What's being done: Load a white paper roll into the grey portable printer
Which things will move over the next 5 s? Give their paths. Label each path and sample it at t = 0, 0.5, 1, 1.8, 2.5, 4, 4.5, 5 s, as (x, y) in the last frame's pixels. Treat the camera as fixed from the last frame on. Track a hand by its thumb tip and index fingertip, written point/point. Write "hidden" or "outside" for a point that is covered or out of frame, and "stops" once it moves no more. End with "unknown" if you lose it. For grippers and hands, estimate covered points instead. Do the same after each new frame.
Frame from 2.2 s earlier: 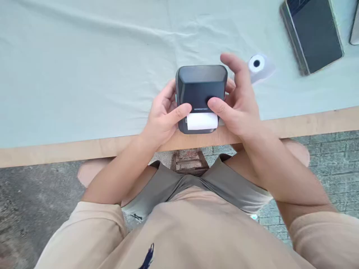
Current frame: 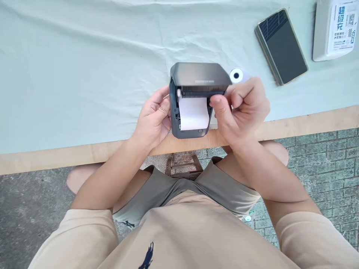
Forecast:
white paper roll with wide black core: (194, 111) (192, 105) (194, 105) (287, 69) (267, 68) (258, 83) stops
white paper roll with narrow core: (236, 76) (236, 76) (236, 76) (236, 76) (236, 76) hidden (195, 95) (196, 99)
right hand: (214, 98)/(216, 93) (197, 105)/(192, 97) (200, 109)/(188, 92) (261, 78)/(274, 66) (244, 82)/(261, 65) unknown

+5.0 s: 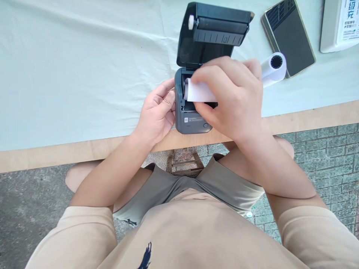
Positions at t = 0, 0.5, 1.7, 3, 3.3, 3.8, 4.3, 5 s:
white paper roll with narrow core: (201, 90) (198, 103) (200, 118) (198, 120) (199, 120) (199, 122) (201, 122) (202, 99)
left hand: (176, 87)/(183, 80) (177, 90)/(186, 81) (193, 119)/(187, 82) (193, 118)/(189, 84) (188, 103)/(190, 84) (182, 96)/(189, 84) (178, 89)/(183, 81) (177, 89)/(184, 79)
right hand: (201, 87)/(194, 87) (196, 122)/(198, 123) (210, 94)/(206, 80) (206, 112)/(204, 69) (208, 104)/(204, 71) (212, 104)/(206, 68) (218, 98)/(207, 66) (232, 75)/(251, 67)

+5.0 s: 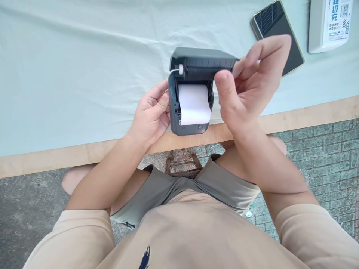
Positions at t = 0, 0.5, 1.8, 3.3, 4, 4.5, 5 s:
white paper roll with wide black core: (258, 70) (258, 70) (258, 70) (202, 100) (192, 105) stops
white paper roll with narrow core: (194, 101) (193, 100) (332, 41) (277, 75) stops
left hand: (171, 91)/(177, 82) (170, 92)/(179, 80) (175, 91)/(182, 84) (171, 92)/(179, 83) (172, 93)/(179, 83) (187, 123)/(183, 85) (187, 123)/(184, 84)
right hand: (219, 77)/(238, 70) (195, 97)/(192, 89) (309, 50)/(322, 32) (193, 105)/(191, 96) (192, 123)/(196, 124) (193, 130)/(199, 123) (224, 84)/(219, 44)

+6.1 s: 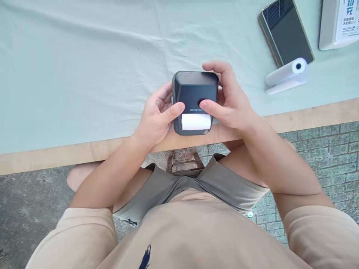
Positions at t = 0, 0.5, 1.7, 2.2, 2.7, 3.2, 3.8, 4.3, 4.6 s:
white paper roll with wide black core: (196, 122) (197, 121) (199, 101) (199, 102) (225, 82) (256, 58) (243, 62) stops
white paper roll with narrow core: (286, 73) (286, 73) (286, 73) (286, 73) (286, 73) (286, 73) (286, 73) (288, 72) (290, 65)
left hand: (187, 102)/(188, 85) (176, 94)/(184, 84) (178, 95)/(186, 79) (178, 95)/(184, 82) (179, 94)/(185, 83) stops
right hand: (198, 106)/(199, 71) (201, 105)/(199, 72) (227, 58)/(233, 84) (202, 100)/(197, 93) unknown

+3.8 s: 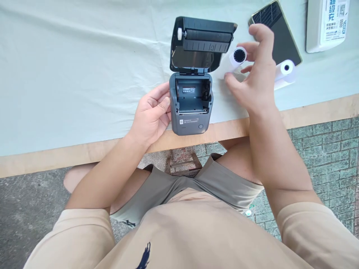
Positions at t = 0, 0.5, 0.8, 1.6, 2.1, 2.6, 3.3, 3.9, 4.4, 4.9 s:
white paper roll with narrow core: (284, 71) (278, 73) (278, 68) (197, 96) (190, 105) (190, 105) (192, 105) (193, 121) stops
left hand: (177, 96)/(182, 84) (176, 95)/(182, 84) (177, 94)/(182, 83) (172, 95)/(177, 83) (172, 96)/(177, 84) (179, 120)/(180, 87) (185, 125)/(180, 84) (189, 120)/(184, 86) (189, 122)/(184, 88) (181, 105)/(182, 86)
right hand: (233, 78)/(248, 33) (264, 89)/(281, 64) (271, 81)/(282, 51) (202, 95)/(192, 92) (191, 119)/(196, 121) (187, 124)/(193, 127) (231, 69)/(228, 27) (197, 99)/(194, 67) (194, 118)/(193, 75) (198, 104)/(194, 67)

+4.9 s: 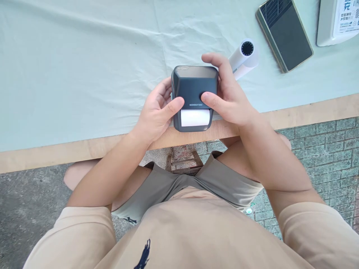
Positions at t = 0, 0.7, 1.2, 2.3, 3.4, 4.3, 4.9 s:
white paper roll with wide black core: (243, 56) (243, 56) (243, 56) (243, 56) (243, 56) (244, 55) (202, 88)
white paper roll with narrow core: (195, 117) (195, 119) (197, 119) (197, 96) (307, 49) (291, 57) (278, 65)
left hand: (185, 99)/(185, 80) (174, 87)/(184, 80) (180, 92)/(182, 80) (179, 92)/(185, 76) (178, 89)/(184, 77) (180, 90)/(186, 78) (177, 90)/(182, 77)
right hand: (203, 98)/(198, 58) (204, 102)/(200, 61) (203, 119)/(200, 64) (203, 96)/(196, 87) (282, 62)/(295, 47) (236, 63)/(244, 47) (194, 92)/(195, 78)

